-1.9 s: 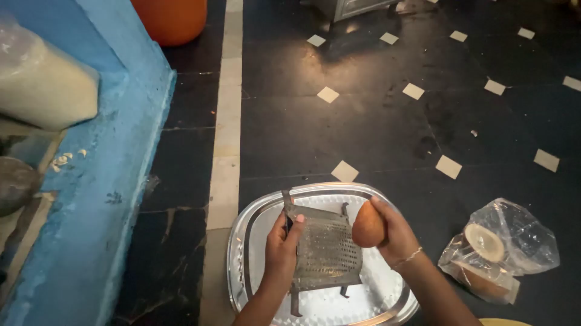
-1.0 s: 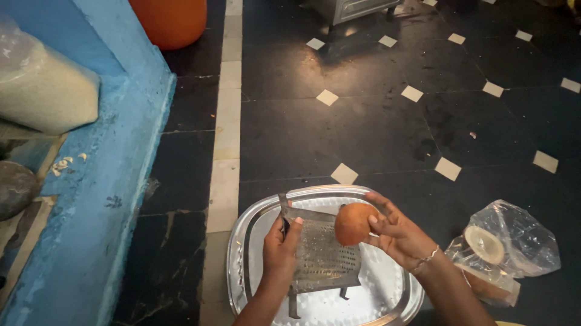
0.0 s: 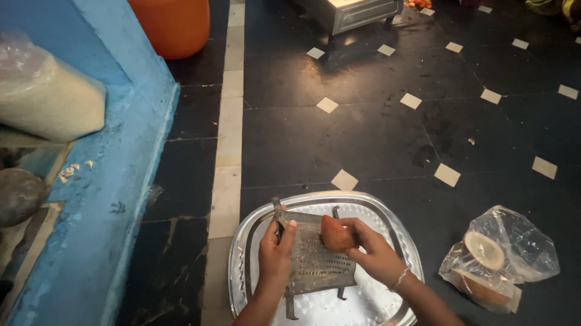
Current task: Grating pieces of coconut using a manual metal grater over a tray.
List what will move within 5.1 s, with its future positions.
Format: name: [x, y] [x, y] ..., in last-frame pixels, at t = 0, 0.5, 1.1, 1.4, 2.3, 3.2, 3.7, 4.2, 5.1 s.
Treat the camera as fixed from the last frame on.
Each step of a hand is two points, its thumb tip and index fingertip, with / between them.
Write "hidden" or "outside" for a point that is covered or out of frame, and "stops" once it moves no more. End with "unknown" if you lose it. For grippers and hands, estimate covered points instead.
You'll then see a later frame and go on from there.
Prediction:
brown dried coconut half: [337, 235] [346, 244] [337, 248] [342, 249] [340, 243] [354, 240] [324, 236] [345, 231] [340, 242]
left hand: [294, 226]/[288, 208] [293, 226]/[288, 209] [294, 227]/[288, 210] [295, 226]/[288, 209] [292, 223]/[286, 207] [295, 225]/[271, 202] [320, 262]/[317, 241] [300, 227]/[284, 211] [286, 221]/[297, 229]
right hand: [345, 251]/[337, 225] [354, 219]/[347, 225] [333, 230]/[342, 233] [336, 229]/[344, 236] [335, 255]/[337, 225] [354, 229]/[351, 224] [355, 219]/[332, 222] [357, 212]/[347, 217] [338, 224]/[344, 225]

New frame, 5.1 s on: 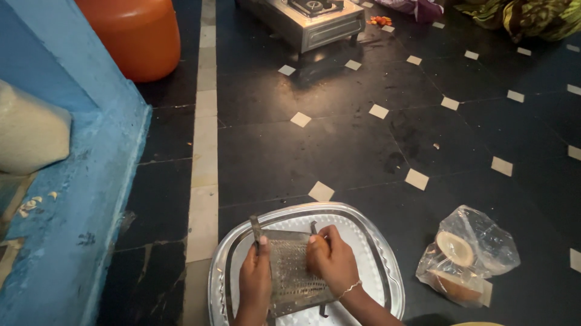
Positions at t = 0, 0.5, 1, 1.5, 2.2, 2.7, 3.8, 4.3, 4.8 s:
brown dried coconut half: [317, 256] [313, 256] [316, 256] [309, 259] [307, 256] [306, 252] [307, 254] [299, 261] [312, 254]
left hand: [263, 240]/[275, 246] [265, 243]/[275, 248] [263, 245]/[271, 253] [263, 241]/[273, 252] [270, 244]/[277, 255] stops
right hand: [314, 238]/[320, 239] [304, 244]/[310, 242] [306, 243]/[311, 243] [303, 247]/[304, 244] [302, 241]/[304, 244] [303, 236]/[302, 241] [306, 239]/[302, 240] [302, 246]/[298, 247] [313, 236]/[313, 242]

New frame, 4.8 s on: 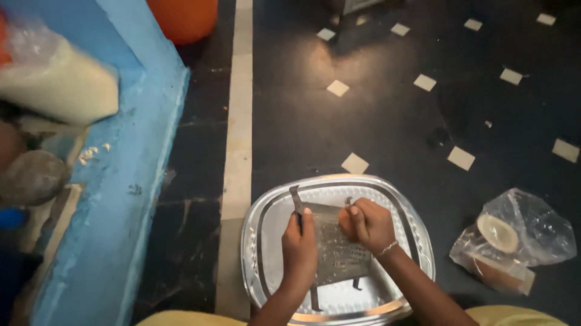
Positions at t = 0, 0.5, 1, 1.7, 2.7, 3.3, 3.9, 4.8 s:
brown dried coconut half: [350, 223] [338, 227] [346, 223] [339, 226] stops
right hand: [352, 205]/[350, 212] [342, 216]/[341, 217] [352, 206]/[352, 216] [345, 215]/[344, 216] [344, 213]/[343, 216] [344, 216]/[345, 218] [345, 210]/[350, 216] [335, 217]/[337, 212]

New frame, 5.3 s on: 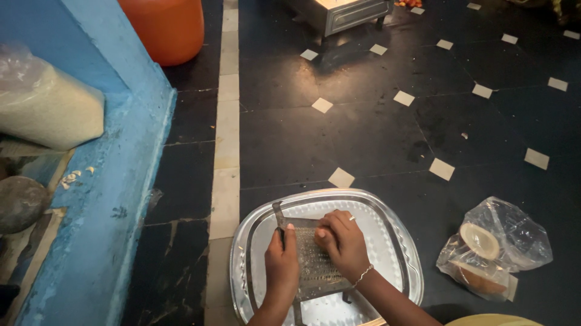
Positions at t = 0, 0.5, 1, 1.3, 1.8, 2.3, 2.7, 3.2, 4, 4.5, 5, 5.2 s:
brown dried coconut half: [325, 238] [325, 239] [334, 230] [325, 239] [319, 247] [323, 243] [333, 238] [333, 228] [336, 234] [325, 242] [321, 244] [340, 242]
left hand: [291, 227]/[296, 239] [291, 227]/[294, 239] [290, 227]/[295, 239] [287, 225]/[291, 236] [285, 225]/[290, 231] [281, 223]/[289, 230] [284, 223]/[289, 233] [283, 223]/[289, 234] [282, 222]/[287, 230] [282, 220]/[291, 225] [283, 222]/[297, 225] [280, 227]/[289, 220]
right hand: [319, 229]/[321, 224] [317, 230]/[322, 224] [328, 221]/[329, 221] [322, 229]/[327, 234] [321, 231]/[332, 242] [327, 252]/[322, 236] [339, 262]/[322, 222] [345, 249]/[329, 216] [348, 246]/[340, 225] [343, 264]/[330, 232] [339, 260]/[325, 236] [354, 254]/[342, 231]

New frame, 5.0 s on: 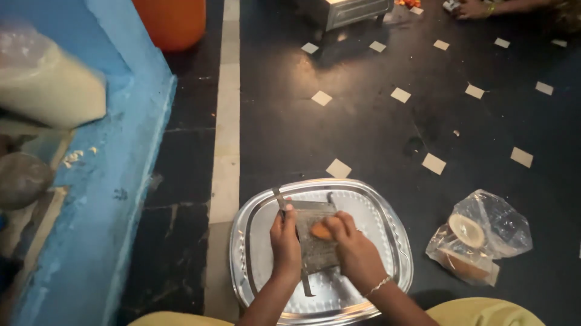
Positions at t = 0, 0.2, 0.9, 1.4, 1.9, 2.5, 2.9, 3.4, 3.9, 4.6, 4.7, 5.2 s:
brown dried coconut half: [324, 230] [341, 229] [325, 230] [327, 227] [331, 228] [319, 234] [330, 226] [327, 230] [340, 223] [334, 221] [331, 224] [329, 226]
left hand: [288, 208]/[301, 212] [285, 213]/[293, 207] [286, 214]/[293, 214] [285, 216]/[294, 217] [284, 217]/[292, 222] [285, 215]/[295, 218] [284, 215]/[294, 221] [285, 214]/[293, 219] [286, 215]/[294, 220] [285, 214]/[293, 224] [285, 213]/[293, 220] [286, 213]/[295, 219]
right hand: [341, 246]/[328, 222] [356, 241]/[344, 218] [333, 238]/[323, 225] [338, 236]/[327, 221] [340, 225]/[335, 223] [335, 250]/[318, 229] [338, 235]/[327, 218] [335, 255]/[323, 221] [343, 242]/[339, 218] [346, 232]/[335, 214] [346, 237]/[333, 217] [332, 251]/[326, 220]

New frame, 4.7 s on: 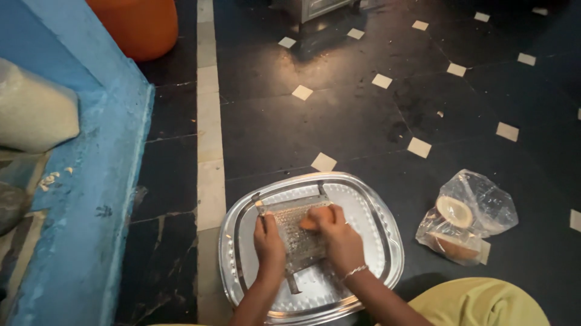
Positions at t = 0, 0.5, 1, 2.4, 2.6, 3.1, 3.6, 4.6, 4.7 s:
brown dried coconut half: [313, 220] [310, 223] [318, 219] [315, 220] [327, 216] [311, 226] [316, 223] [324, 216] [328, 213]
right hand: [329, 232]/[314, 213] [315, 248]/[308, 217] [327, 237]/[316, 212] [328, 229]/[314, 212] [336, 225]/[325, 207] [323, 250]/[305, 222] [330, 232]/[316, 214] [335, 225]/[322, 208] [341, 221]/[328, 203]

